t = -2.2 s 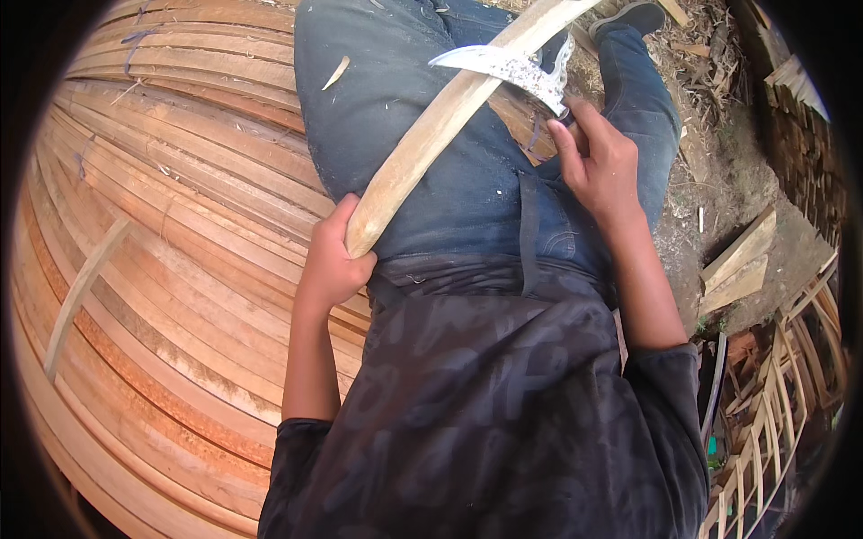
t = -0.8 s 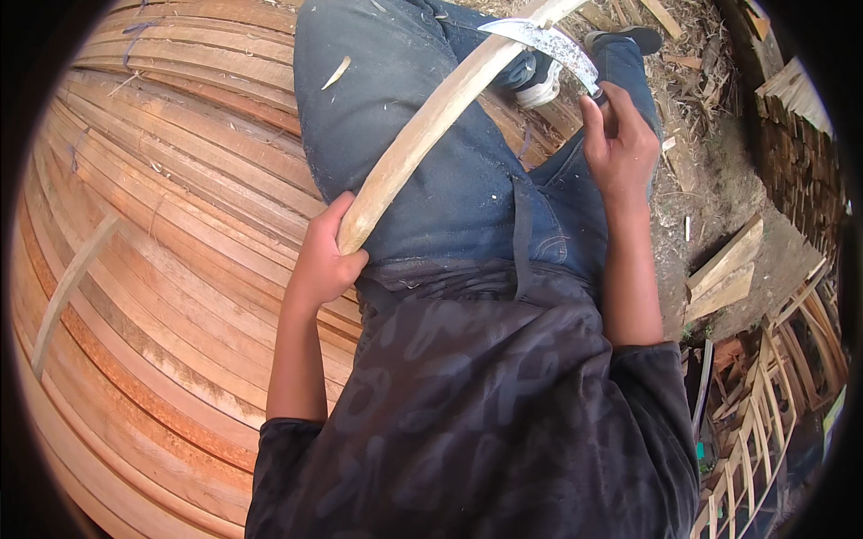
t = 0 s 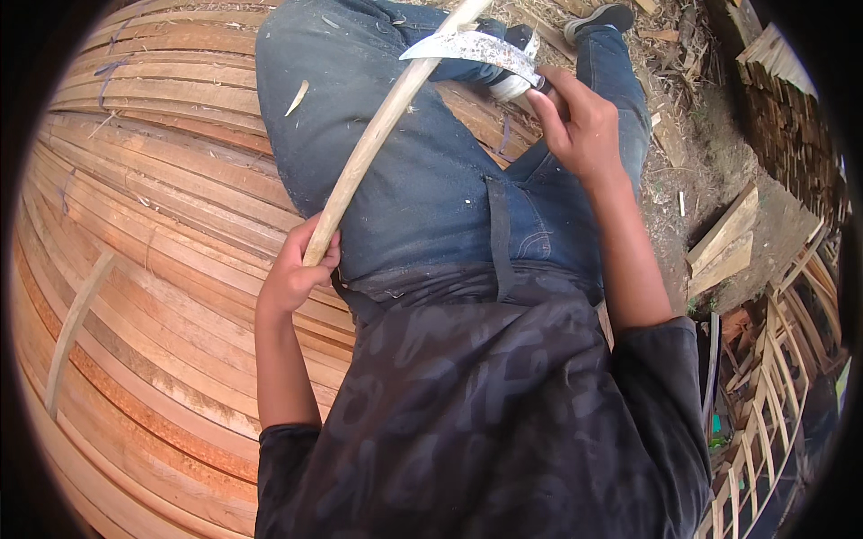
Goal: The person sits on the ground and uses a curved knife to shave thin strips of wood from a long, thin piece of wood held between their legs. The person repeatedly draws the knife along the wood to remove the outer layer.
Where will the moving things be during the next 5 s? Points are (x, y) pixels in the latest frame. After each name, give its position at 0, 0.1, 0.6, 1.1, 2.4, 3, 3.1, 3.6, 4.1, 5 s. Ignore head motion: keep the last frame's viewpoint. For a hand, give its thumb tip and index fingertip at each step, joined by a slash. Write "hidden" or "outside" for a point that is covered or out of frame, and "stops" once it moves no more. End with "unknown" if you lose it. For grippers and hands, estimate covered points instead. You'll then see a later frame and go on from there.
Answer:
long pale wooden slat: (387, 116) (384, 111) (390, 109) (386, 108) (411, 101) (440, 90) (438, 93) (426, 93) stops
curved knife: (492, 51) (493, 37) (511, 18) (486, 17) outside (576, 22) (503, 99) (473, 119) (594, 8) (529, 12)
left hand: (327, 270)/(344, 235) (323, 262)/(341, 232) (333, 254)/(345, 233) (337, 254)/(345, 232) (346, 250)/(351, 236) (373, 236)/(350, 232) (374, 236)/(351, 231) (376, 232)/(351, 226) stops
right hand: (525, 93)/(538, 77) (527, 84)/(537, 64) (540, 64)/(554, 48) (520, 58)/(532, 43) (572, 37)/(580, 35) (570, 81)/(589, 89) (538, 126)/(560, 118) (505, 140)/(536, 130) (599, 58)/(608, 79) (561, 47)/(582, 54)

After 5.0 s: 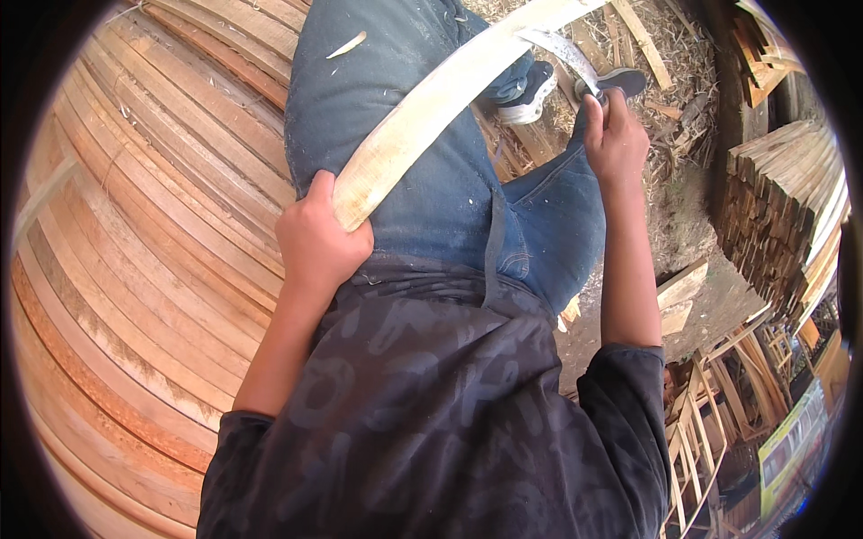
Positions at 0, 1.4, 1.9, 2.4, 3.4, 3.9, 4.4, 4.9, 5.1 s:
curved knife: (569, 54) (535, 50) (548, 49) (601, 37) (512, 59) (581, 38) (612, 36) (521, 64) (572, 38)
right hand: (585, 94)/(599, 105) (550, 94)/(577, 105) (557, 84)/(584, 97) (593, 78)/(609, 94) (536, 96)/(563, 103) (574, 75)/(590, 92) (598, 72)/(606, 97) (541, 92)/(567, 99) (577, 80)/(594, 98)

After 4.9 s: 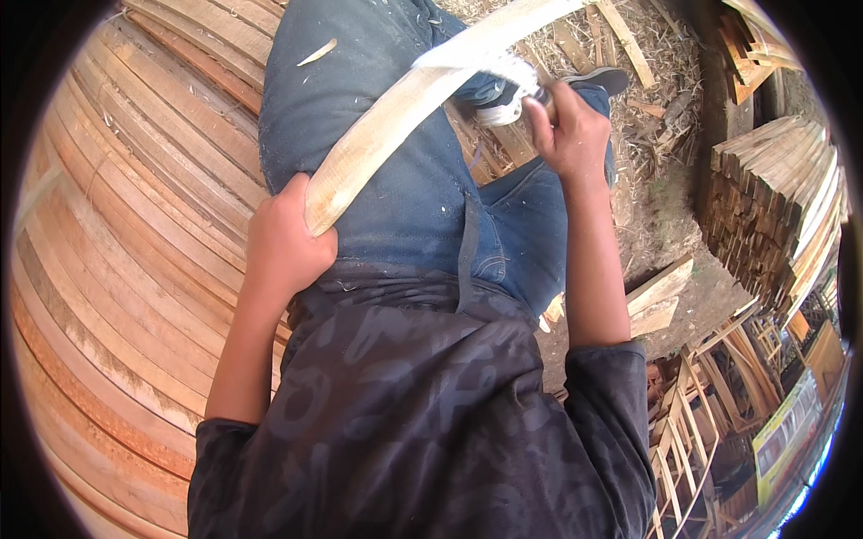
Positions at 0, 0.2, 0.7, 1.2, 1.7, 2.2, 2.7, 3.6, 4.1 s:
long pale wooden slat: (422, 92) (424, 89) (440, 81) (212, 70) (305, 82) (383, 93) (405, 87) (400, 102) (414, 91)
curved knife: (502, 65) (555, 39) (559, 85) (561, 109) (532, 99) (387, 135) (428, 91) (524, 38) (605, 32)
left hand: (320, 219)/(312, 199) (322, 218)/(315, 197) (320, 219)/(310, 201) (163, 229)/(117, 240) (201, 248)/(186, 244) (282, 265)/(274, 260) (325, 222)/(304, 221) (341, 228)/(310, 223) (343, 223)/(312, 215)
right hand: (522, 93)/(548, 100) (559, 81)/(576, 99) (550, 125)/(549, 143) (550, 146)/(545, 167) (528, 140)/(532, 157) (417, 169)/(452, 166) (452, 130)/(493, 141) (533, 81)/(556, 108) (583, 60)/(593, 84)

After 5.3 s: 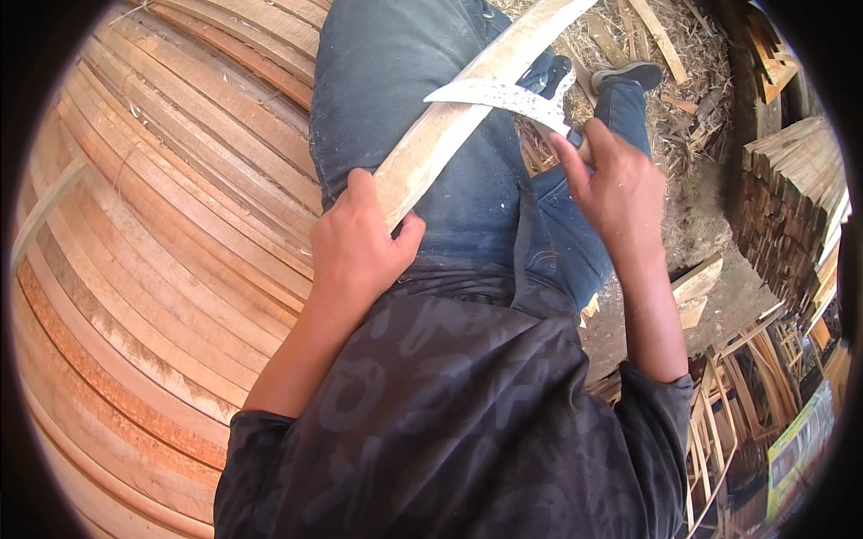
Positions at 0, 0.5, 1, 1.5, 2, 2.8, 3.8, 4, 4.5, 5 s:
long pale wooden slat: (465, 102) (473, 99) (462, 97) (467, 97) (456, 100) (457, 99) (469, 91) (453, 98) (456, 96) (441, 92)
curved knife: (519, 101) (501, 131) (528, 86) (483, 129) (555, 63) (551, 53) (620, 47) (587, 61) (590, 36) (502, 61)
right hand: (548, 143)/(589, 163) (537, 165)/(582, 183) (550, 127)/(585, 143) (514, 158)/(553, 165) (565, 98)/(594, 117) (561, 87)/(591, 102) (627, 88)/(636, 116) (581, 106)/(586, 130) (595, 68)/(614, 92) (526, 82)/(561, 100)

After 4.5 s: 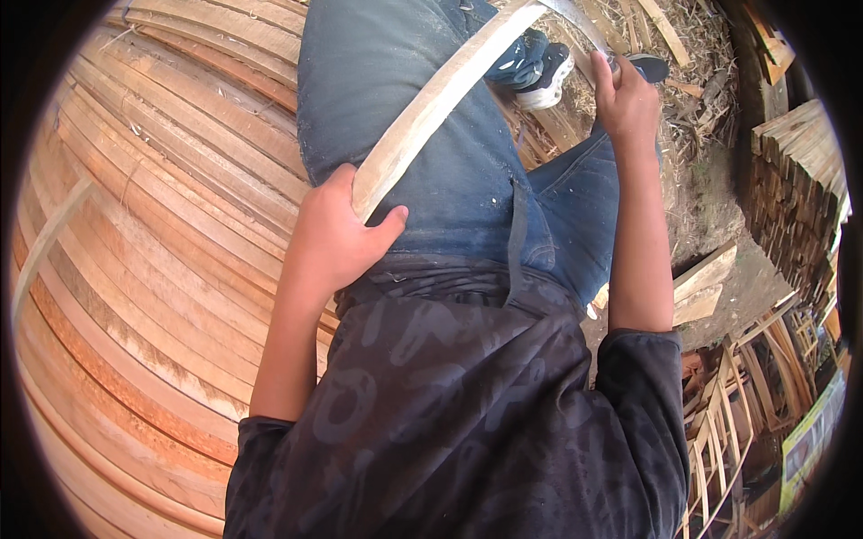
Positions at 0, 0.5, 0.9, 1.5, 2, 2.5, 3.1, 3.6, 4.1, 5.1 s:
long pale wooden slat: (441, 94) (425, 93) (429, 94) (448, 78) (438, 76) (445, 78) (426, 106) (447, 101) (440, 106) (440, 102)
curved knife: (578, 22) (488, 55) (596, 18) (612, 8) (554, 19) (569, 38) (513, 79) (680, 55) (549, 49) (545, 43)
left hand: (396, 205)/(369, 193) (386, 209)/(354, 208) (392, 209)/(358, 215) (390, 200)/(359, 211) (388, 191)/(367, 207) (382, 190)/(359, 202) (354, 237)/(334, 234) (369, 226)/(340, 216) (379, 225)/(347, 214) (381, 222)/(353, 212)
right hand: (586, 54)/(610, 78) (512, 74)/(552, 90) (589, 38)/(613, 73) (615, 23)/(640, 64) (564, 41)/(597, 64) (568, 66)/(581, 117) (544, 124)/(552, 132) (682, 106)/(688, 119) (589, 91)/(601, 94) (601, 72)/(610, 78)

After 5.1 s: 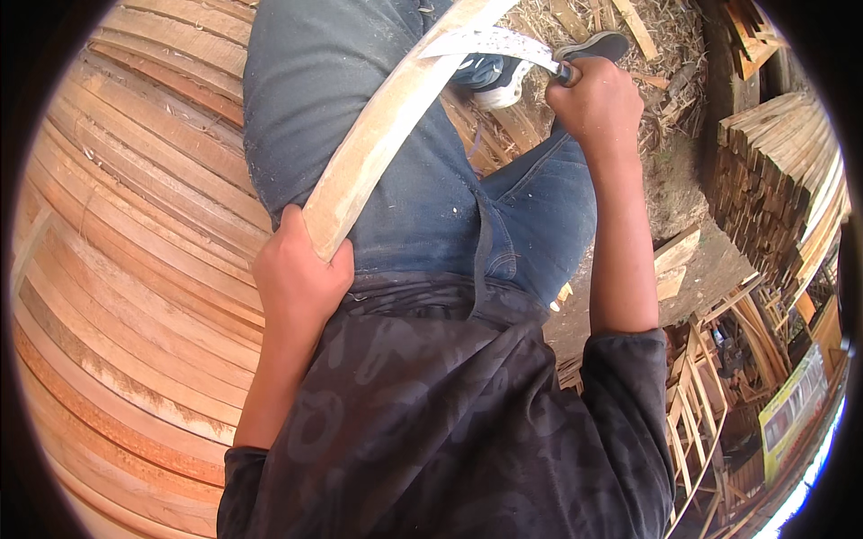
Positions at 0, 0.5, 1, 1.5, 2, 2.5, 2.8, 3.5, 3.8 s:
long pale wooden slat: (395, 110) (408, 109) (420, 100) (395, 107) (399, 99) (382, 91) (400, 90) (398, 101) (392, 104)
curved knife: (510, 43) (542, 28) (632, 30) (511, 35) (584, 17) (518, 16) (582, 38) (575, 22) (530, 31)
left hand: (337, 239)/(308, 230) (342, 231)/(313, 224) (341, 231)/(312, 223) (329, 232)/(311, 223) (320, 232)/(314, 238) (313, 222)/(300, 243) (317, 222)/(301, 245) (327, 229)/(319, 247) (322, 231)/(314, 248)
right hand: (568, 75)/(577, 80) (584, 76)/(593, 84) (645, 80)/(650, 91) (551, 74)/(565, 80) (596, 64)/(603, 69) (548, 63)/(558, 63) (581, 80)/(590, 90) (575, 50)/(586, 55) (544, 77)/(552, 88)

